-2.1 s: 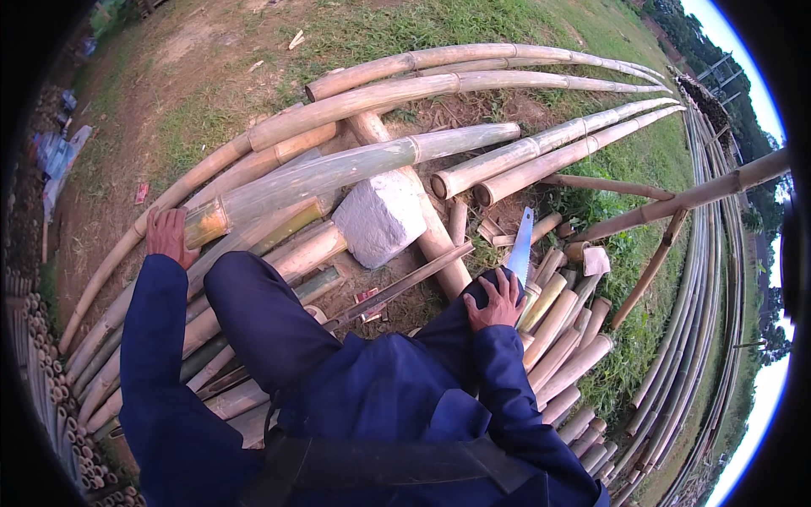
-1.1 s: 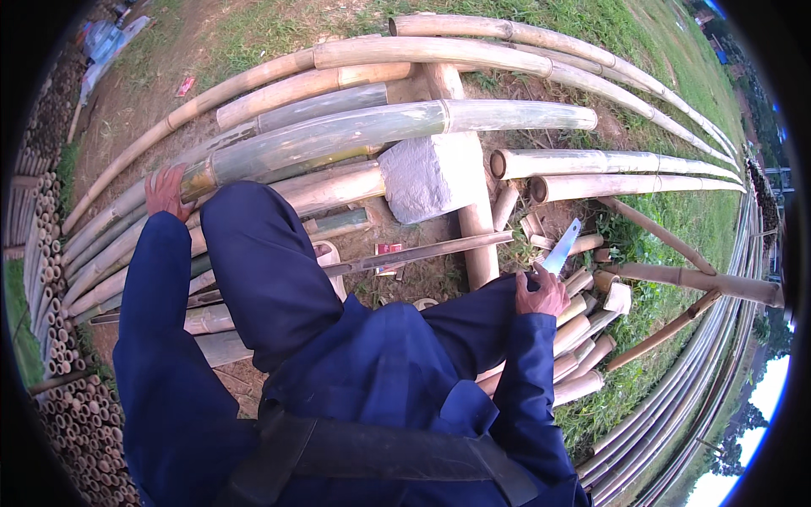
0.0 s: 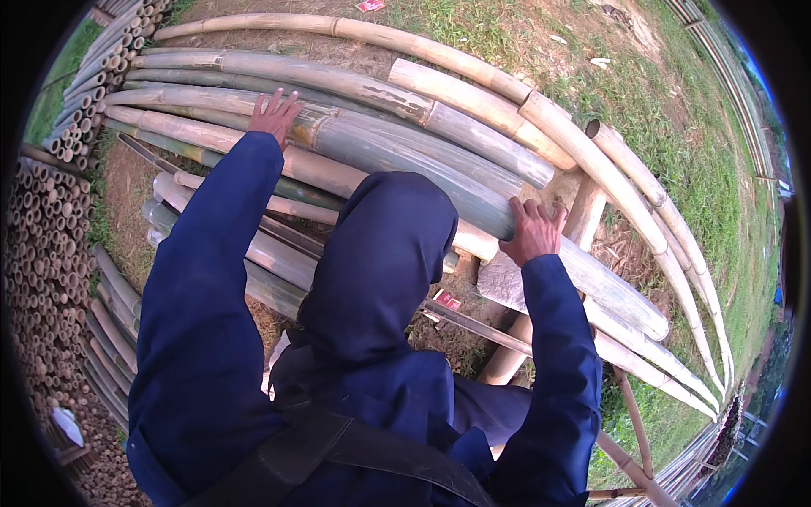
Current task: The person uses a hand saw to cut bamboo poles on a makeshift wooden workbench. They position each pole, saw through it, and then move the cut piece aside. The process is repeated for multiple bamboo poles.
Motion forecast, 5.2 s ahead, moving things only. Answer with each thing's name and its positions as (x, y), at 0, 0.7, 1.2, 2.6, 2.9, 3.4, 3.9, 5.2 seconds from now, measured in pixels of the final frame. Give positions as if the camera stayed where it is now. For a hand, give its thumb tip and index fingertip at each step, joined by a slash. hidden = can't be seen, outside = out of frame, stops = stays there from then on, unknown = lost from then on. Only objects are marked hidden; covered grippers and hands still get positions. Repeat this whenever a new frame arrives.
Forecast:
thick green bamboo pole: (456, 193) (495, 220) stops
thin pale bamboo measuring stick: (298, 209) (279, 213) (275, 222) (452, 199) (428, 166) (454, 189) (496, 210) (508, 229)
hand saw with orange handle: (569, 401) (569, 401) (569, 401) (569, 401) (569, 401) (569, 401) (569, 401) (536, 436)
left hand: (283, 142)/(298, 102) (331, 230)/(330, 208) (337, 225)/(342, 209) (474, 206)/(482, 177) (492, 157)/(490, 128) (461, 225)/(474, 174) (464, 229)/(480, 183) (461, 220)/(479, 171)
right hand: (505, 242)/(514, 200) (466, 248)/(474, 214) (446, 264)/(450, 239) (525, 235)/(524, 200) (530, 218)/(534, 192) (513, 226)/(514, 202) (576, 398)/(570, 394) (488, 444)/(494, 448)

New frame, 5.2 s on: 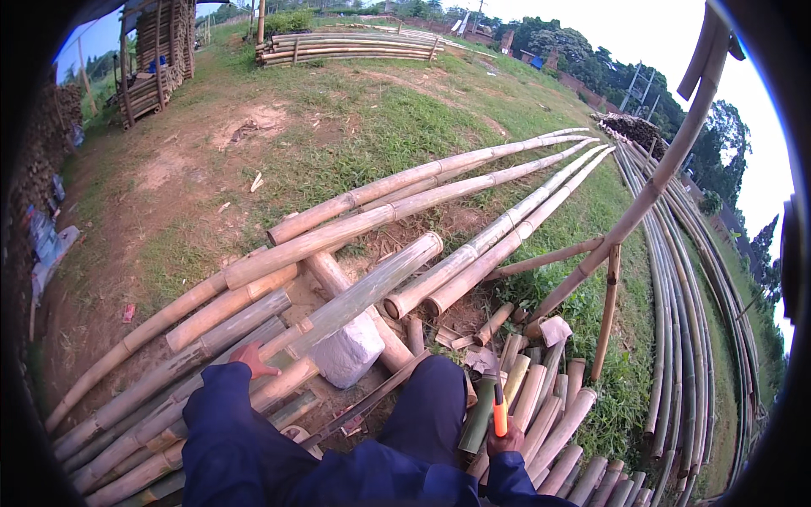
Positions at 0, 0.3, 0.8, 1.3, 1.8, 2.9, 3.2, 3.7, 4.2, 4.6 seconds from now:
thin pale bamboo measuring stick: (260, 354) (257, 355) (245, 365) (247, 363) (251, 364) (244, 367) (235, 375) (232, 379) (240, 370) (246, 366)
hand saw with orange handle: (498, 374) (455, 300) (343, 354) (340, 367) (346, 368) (314, 339) (308, 339) (302, 340) (313, 337) (315, 337)
right hand: (491, 420)/(499, 415) (474, 391)/(481, 378) (387, 403)/(389, 395) (391, 428)/(393, 415) (395, 426)/(392, 417) (354, 379)/(357, 380) (362, 384)/(366, 381) (357, 380)/(358, 359) (359, 382)/(361, 367) (353, 382)/(356, 375)

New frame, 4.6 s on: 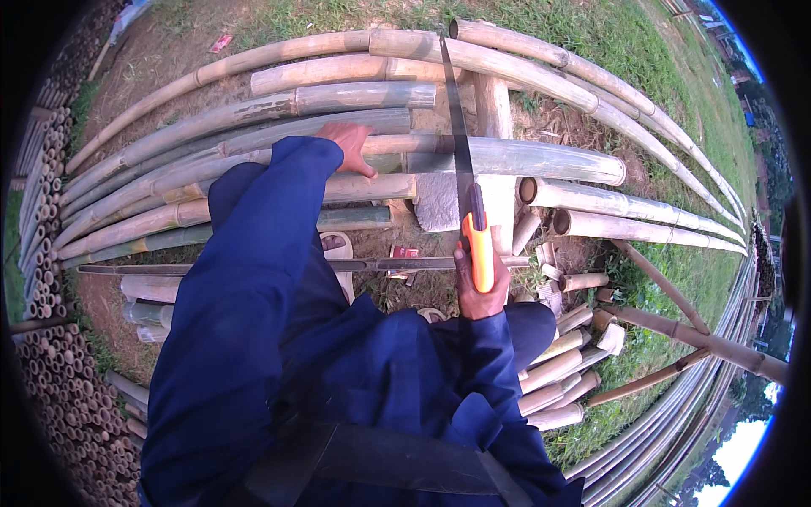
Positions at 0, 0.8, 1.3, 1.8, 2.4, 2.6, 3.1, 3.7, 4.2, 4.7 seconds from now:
thin pale bamboo measuring stick: (340, 147) (341, 144) (343, 145) (336, 150) (319, 231) (285, 271) (329, 240) stops
hand saw with orange handle: (465, 177) (465, 196) (467, 223) (467, 182) (467, 186) (466, 178) (465, 188) (472, 194) (469, 193) (466, 171)
left hand: (371, 176)/(368, 132) (365, 176)/(366, 131) (368, 175)/(363, 140) (380, 169)/(369, 119) (375, 208)/(368, 153) (380, 186)/(373, 133) (383, 177)/(379, 135) stops
right hand: (458, 251)/(466, 244) (462, 285)/(469, 277) (461, 321)/(470, 307) (461, 264)/(468, 253) (460, 259)/(467, 244) (462, 258)/(470, 240) (460, 269)/(468, 252) (476, 276)/(478, 278) (467, 275)/(473, 254) (456, 251)/(461, 240)

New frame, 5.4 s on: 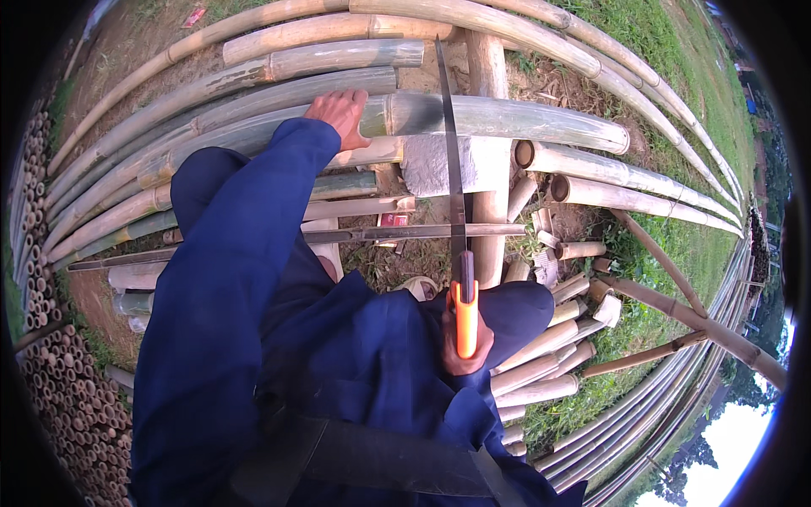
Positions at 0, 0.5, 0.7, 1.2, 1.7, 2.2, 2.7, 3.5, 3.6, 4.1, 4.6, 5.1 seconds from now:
thick green bamboo pole: (380, 115) (383, 114) (385, 115) (378, 113) (360, 115) (362, 114) (366, 112) (372, 112) (369, 113) (368, 112) (367, 112) (379, 110)
hand saw with orange handle: (456, 209) (459, 212) (458, 165) (460, 152) (464, 148) (466, 148) (466, 149) (463, 146) (464, 145) (463, 147) (464, 147) (452, 151)
right hand: (447, 310)/(459, 285) (449, 320)/(461, 298) (445, 255)/(451, 238) (453, 241)/(459, 226) (462, 242)/(464, 249) (461, 243)/(464, 234) (459, 243)/(470, 214) (455, 243)/(464, 227) (454, 246)/(464, 219) (460, 236)/(461, 249) (461, 237)/(460, 249) (432, 241)/(446, 225)

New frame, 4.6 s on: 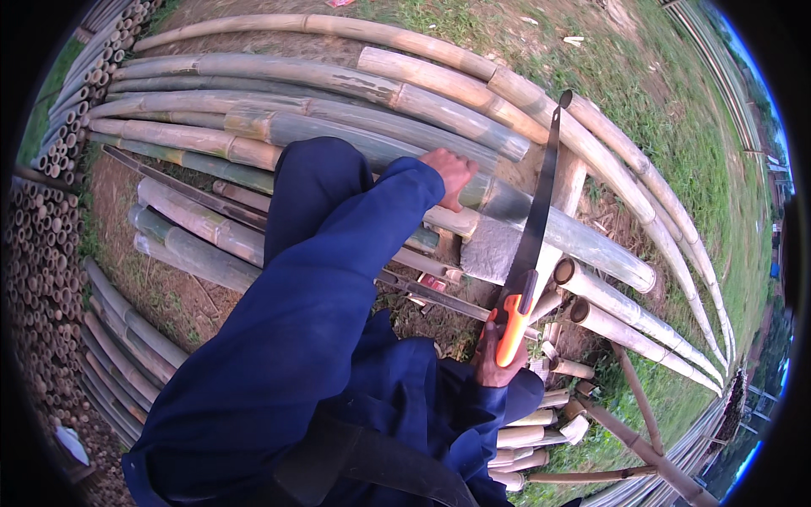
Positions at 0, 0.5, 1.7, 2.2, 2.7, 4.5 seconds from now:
hand saw with orange handle: (530, 250) (520, 250) (523, 242) (519, 246) (519, 249) (510, 280)
right hand: (495, 321)/(490, 331) (473, 316)/(488, 308) (475, 310)/(494, 301) (466, 309)/(486, 301) (466, 311)/(487, 300) (468, 365)/(482, 351)

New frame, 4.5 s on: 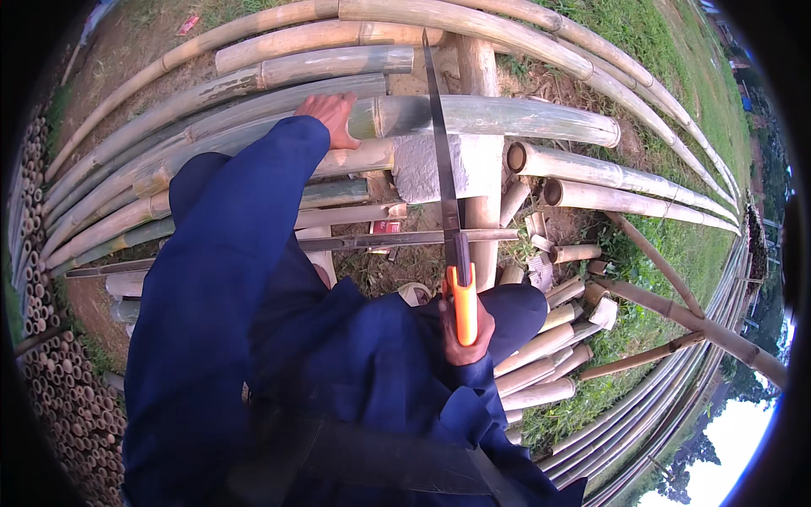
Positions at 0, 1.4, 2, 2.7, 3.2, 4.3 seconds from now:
hand saw with orange handle: (447, 190) (448, 181) (455, 212) (447, 158) (454, 202) (450, 170)
right hand: (441, 296)/(451, 276) (441, 284)/(447, 270) (448, 321)/(458, 298) (445, 249)/(447, 242) (451, 305)/(458, 286) (448, 284)/(452, 270)

